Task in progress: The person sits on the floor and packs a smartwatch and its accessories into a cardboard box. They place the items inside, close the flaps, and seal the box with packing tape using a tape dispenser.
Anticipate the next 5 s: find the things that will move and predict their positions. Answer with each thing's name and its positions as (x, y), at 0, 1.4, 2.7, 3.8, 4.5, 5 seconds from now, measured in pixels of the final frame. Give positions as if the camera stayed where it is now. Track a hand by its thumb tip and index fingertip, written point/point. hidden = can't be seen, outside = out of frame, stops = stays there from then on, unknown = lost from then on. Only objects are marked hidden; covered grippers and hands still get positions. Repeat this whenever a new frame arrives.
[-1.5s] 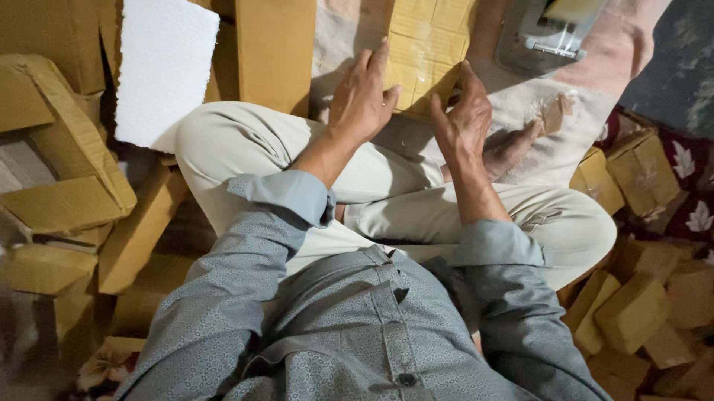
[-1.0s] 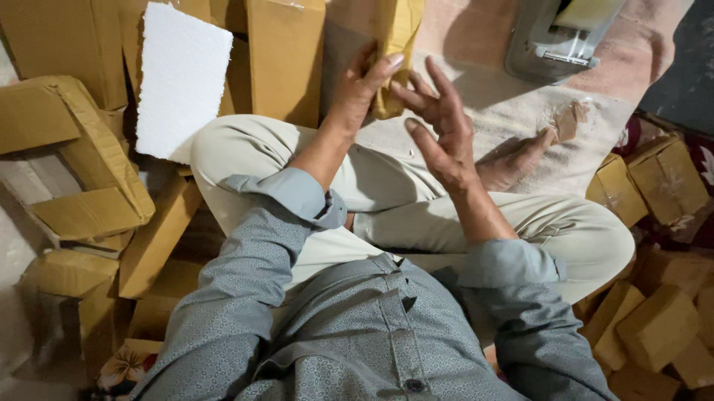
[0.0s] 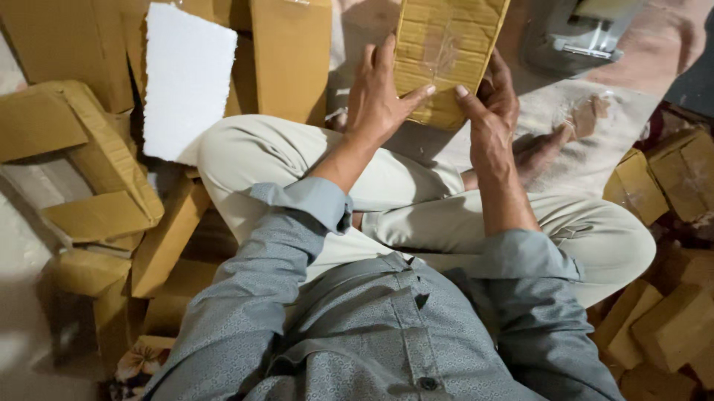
small brown cardboard box: (446, 56) (462, 62) (434, 59) (429, 68) (424, 59) (417, 64)
left hand: (426, 92)/(390, 39) (407, 77)/(450, 56) (399, 53)/(380, 21) (427, 162)/(427, 140) (400, 110)/(398, 73) (423, 147)/(409, 36)
right hand: (459, 91)/(483, 45) (526, 72)/(510, 55) (436, 95)/(494, 54) (462, 66)/(471, 2) outside outside

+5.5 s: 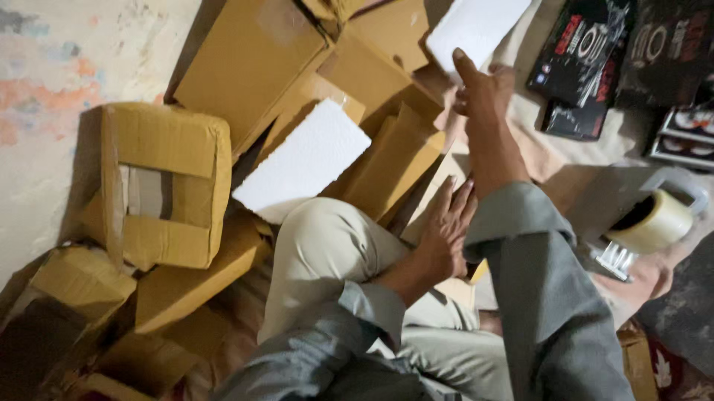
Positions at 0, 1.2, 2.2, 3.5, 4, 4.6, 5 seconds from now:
small brown cardboard box: (448, 212) (477, 198) (493, 266) (493, 274) (487, 246) (484, 246) (496, 257)
white foam sheet with cardboard backing: (477, 28) (546, 183) (485, 335) (488, 287) hidden hidden hidden
white foam sheet: (301, 159) (301, 159) (301, 159) (301, 159) (301, 159) (477, 216) (495, 259)
left hand: (467, 273)/(474, 206) (482, 232)/(481, 206) (466, 300)/(471, 282) (459, 288)/(461, 284) (443, 284)/(455, 269) (461, 281)/(469, 261) (454, 283)/(480, 253)
right hand: (458, 61)/(487, 71) (525, 216)/(505, 212) (505, 343)/(492, 336) (494, 284)/(505, 262) (444, 246)/(452, 224) (439, 302)/(496, 246) (477, 287)/(520, 279)

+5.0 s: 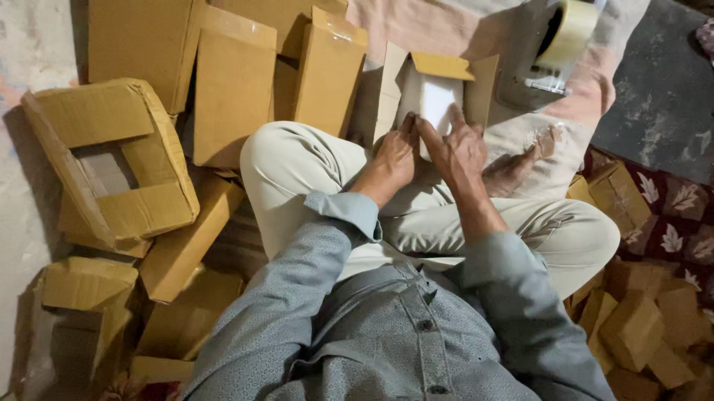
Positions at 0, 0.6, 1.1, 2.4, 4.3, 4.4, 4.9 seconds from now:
small brown cardboard box: (435, 108) (426, 124) (428, 101) (417, 99) (405, 108) (406, 106) (409, 112)
white foam sheet: (435, 109) (415, 115) (418, 99) (408, 106) (411, 135) (412, 135) (416, 121)
black smartwatch box lid: hidden hidden hidden hidden outside outside (499, 78)
left hand: (413, 149)/(421, 111) (402, 175)/(399, 171) (395, 80)/(415, 49) (411, 94)/(418, 79) (405, 129)/(417, 114) (409, 117)/(420, 101) (417, 118)/(421, 107)
right hand: (419, 126)/(455, 108) (404, 147)/(437, 117) (393, 149)/(441, 116) (407, 129)/(413, 104) outside outside (563, 126)/(492, 113)

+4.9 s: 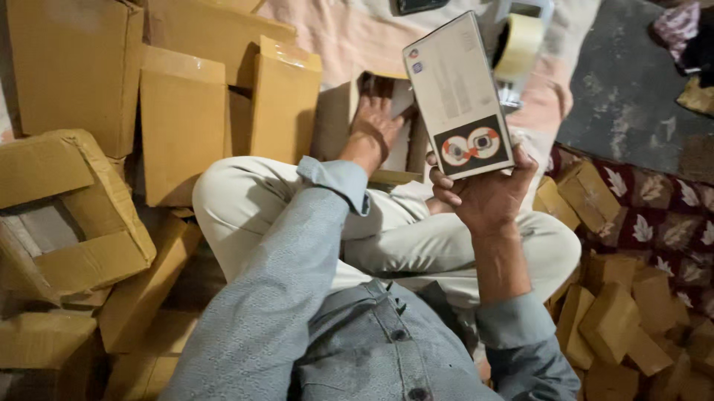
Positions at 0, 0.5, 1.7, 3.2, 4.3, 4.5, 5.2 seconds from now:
small brown cardboard box: (382, 128) (361, 107) (334, 4) stops
white foam sheet: (393, 131) (360, 110) outside hidden hidden hidden hidden
black smartwatch box lid: (457, 97) (563, 129) (469, 91) (414, 86) (412, 69) (391, 109) (431, 96)
white tray with smartwatch and accessories: (457, 97) (511, 122) (426, 106) (399, 115) (444, 93) (467, 89) (434, 96)
left hand: (392, 131)/(395, 118) (354, 105)/(356, 76) (405, 127)/(403, 125) (396, 118)/(381, 114) (365, 116)/(371, 85) (407, 167)/(415, 132) (397, 96)/(394, 93)
right hand: (527, 141)/(456, 131) (570, 180)/(493, 154) (480, 146)/(420, 141) (400, 144)/(399, 127) (449, 117)/(447, 107) (460, 115)/(465, 101) (463, 112)/(469, 104)

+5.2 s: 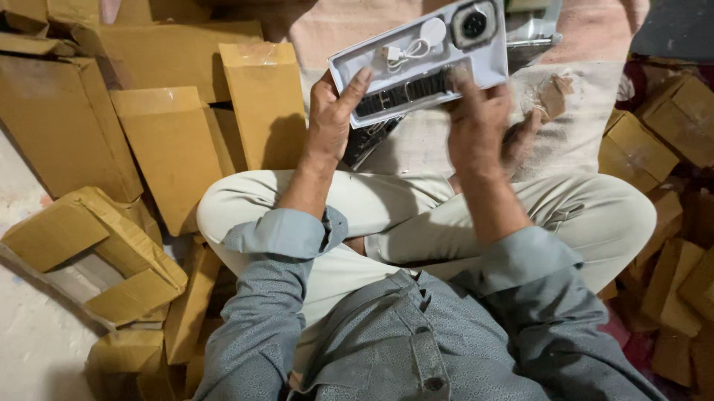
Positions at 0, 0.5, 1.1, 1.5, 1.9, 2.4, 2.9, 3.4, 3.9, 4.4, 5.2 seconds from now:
black smartwatch box lid: (368, 136) (368, 136) (368, 136) (368, 136) (368, 136) (368, 136) (368, 136) (368, 136) (368, 136) (368, 136) (401, 138)
white tray with smartwatch and accessories: (418, 61) (411, 89) (423, 84) (408, 81) (395, 90) (406, 94) (422, 107) (399, 54) (415, 61) (425, 42) outside
left hand: (366, 76)/(368, 64) (358, 68)/(362, 81) (373, 80)/(377, 74) (330, 62)/(353, 69) (328, 56)/(331, 44) (349, 64)/(376, 72) (371, 78)/(351, 60) (312, 46)/(319, 40) (341, 66)/(368, 64) (332, 64)/(370, 57) (370, 138)/(410, 102)
right hand: (460, 78)/(471, 59) (478, 56)/(474, 61) (381, 106)/(432, 41) (382, 124)/(433, 35) (416, 111)/(440, 103) (376, 137)/(382, 77) (425, 102)/(439, 97) (471, 38)/(465, 22) (487, 47)/(472, 56) (474, 64)/(470, 49) (527, 38)/(517, 25)

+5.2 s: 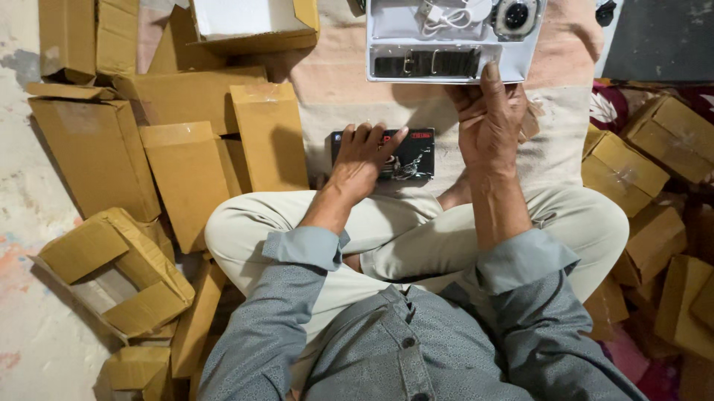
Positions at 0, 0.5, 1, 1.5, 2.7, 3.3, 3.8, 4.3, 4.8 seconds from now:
small brown cardboard box: (254, 22) (254, 22) (254, 22) (254, 22) (254, 22) (231, 0) (356, 117) (388, 95) (378, 131)
white foam sheet: (245, 14) (245, 14) (245, 14) (245, 14) (245, 14) outside (351, 117) hidden hidden
black smartwatch box lid: (384, 154) (364, 163) (352, 124) (360, 55) (407, 91) (431, 88) (494, 71) (353, 118) (377, 141)
white tray with smartwatch and accessories: (452, 33) (455, 34) (508, 28) (413, 89) (416, 79) (450, 68) (512, 48) (361, 104) (390, 107)
left hand: (373, 161)/(406, 129) (354, 175)/(387, 134) (343, 162)/(347, 104) (345, 106)/(358, 20) (375, 91)/(307, 31) (268, 25)/(262, 15) (407, 139)/(403, 141) (371, 151)/(366, 140) (357, 146)/(337, 144)
right hand: (495, 68)/(488, 58) (489, 66)/(487, 51) (543, 62)/(544, 43) (444, 102)/(442, 95) (476, 81)/(468, 72) (479, 98)/(476, 83) (532, 95)/(539, 59) (403, 106)/(395, 100) (415, 107)/(416, 105)

